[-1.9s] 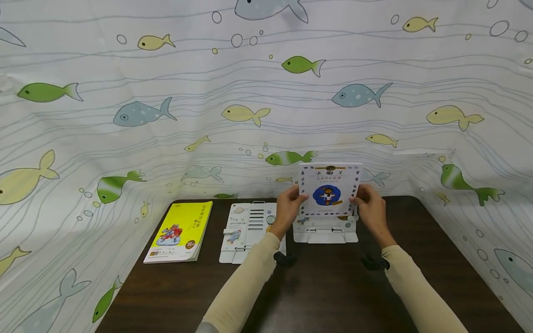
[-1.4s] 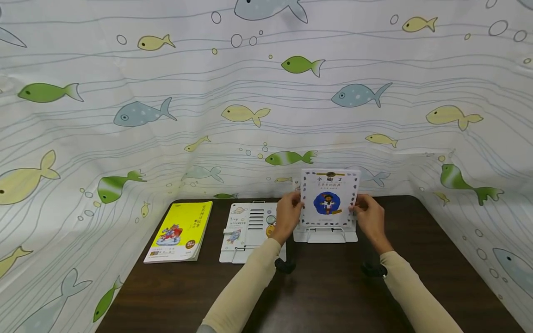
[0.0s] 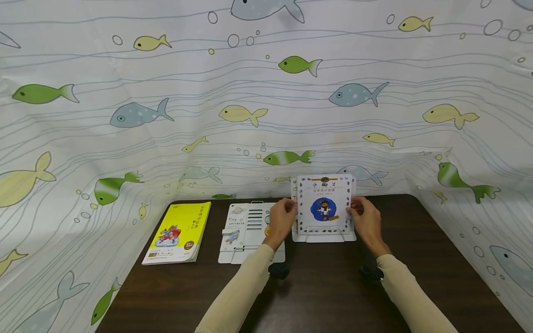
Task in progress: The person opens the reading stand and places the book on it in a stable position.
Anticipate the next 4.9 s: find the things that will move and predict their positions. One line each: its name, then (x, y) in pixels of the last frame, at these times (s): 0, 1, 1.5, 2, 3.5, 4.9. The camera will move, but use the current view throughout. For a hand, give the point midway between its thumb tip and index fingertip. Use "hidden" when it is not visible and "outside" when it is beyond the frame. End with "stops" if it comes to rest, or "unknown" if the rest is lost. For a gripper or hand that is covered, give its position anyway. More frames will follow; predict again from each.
left hand: (292, 205) (232, 240) (227, 256) (229, 260) (227, 263) (216, 230)
right hand: (349, 204) (285, 244) (266, 259) (265, 261) (265, 260) (275, 235)

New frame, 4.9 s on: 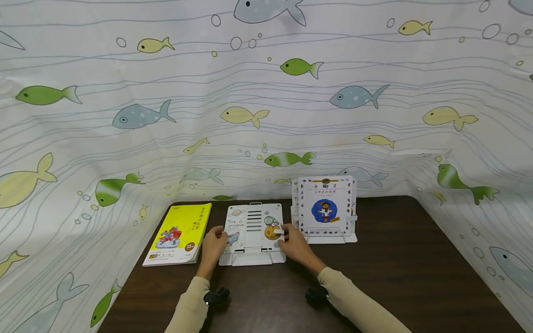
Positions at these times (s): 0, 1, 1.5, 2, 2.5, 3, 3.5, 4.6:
white folding reading stand with astronaut print: (253, 228) (253, 225) (250, 224) (247, 228) (243, 230) (232, 233) (224, 234) (219, 232)
left hand: (217, 231) (215, 225) (217, 223) (213, 224) (208, 220) (203, 211) (204, 204) (204, 208)
right hand: (276, 236) (277, 227) (279, 223) (274, 224) (270, 230) (251, 244) (230, 250) (214, 249)

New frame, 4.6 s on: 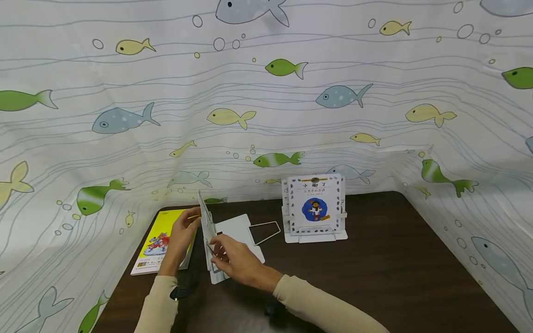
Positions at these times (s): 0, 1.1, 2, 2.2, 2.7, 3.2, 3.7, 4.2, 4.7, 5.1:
white folding reading stand with astronaut print: (209, 236) (210, 233) (227, 228) (228, 227) (231, 226) (239, 219) (243, 217) stops
left hand: (193, 213) (195, 237) (193, 235) (193, 233) (193, 227) (200, 211) (205, 205) stops
right hand: (204, 253) (221, 230) (244, 195) (247, 193) (251, 196) (261, 197) (266, 195) (248, 260) (245, 299) (247, 299)

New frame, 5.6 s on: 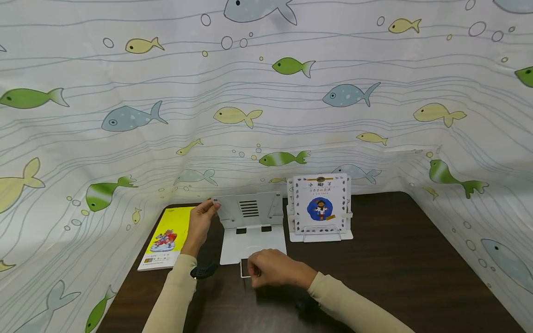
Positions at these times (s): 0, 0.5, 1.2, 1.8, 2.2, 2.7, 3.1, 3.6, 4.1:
left hand: (213, 205) (214, 206) (213, 208) (212, 216) (213, 218) (212, 219) (209, 219) (208, 220) (206, 229)
right hand: (250, 282) (248, 253) (255, 247) (256, 246) (256, 245) (264, 238) (281, 212) (277, 212) (273, 203)

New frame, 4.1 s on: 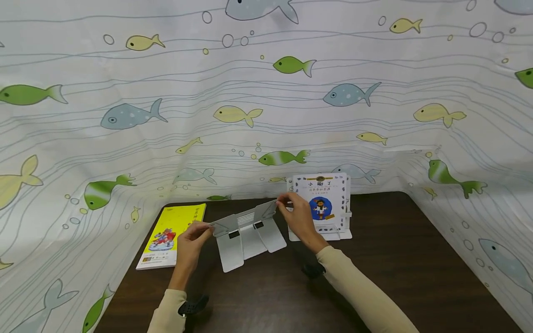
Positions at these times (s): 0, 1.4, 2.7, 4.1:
left hand: (206, 228) (262, 250) (234, 203) (222, 209)
right hand: (273, 202) (248, 187) (262, 249) (273, 233)

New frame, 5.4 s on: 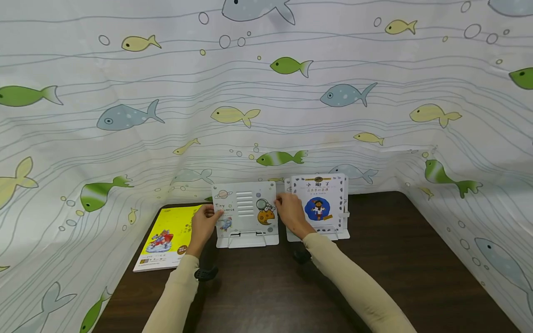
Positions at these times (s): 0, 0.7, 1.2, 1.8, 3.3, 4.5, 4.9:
yellow book: (171, 237) (171, 237) (173, 236) (176, 237) (184, 213) (236, 187) (239, 188)
left hand: (213, 210) (178, 225) (143, 246) (151, 256) (155, 228) (212, 201) (216, 200)
right hand: (270, 202) (225, 231) (200, 244) (194, 249) (205, 224) (258, 197) (259, 197)

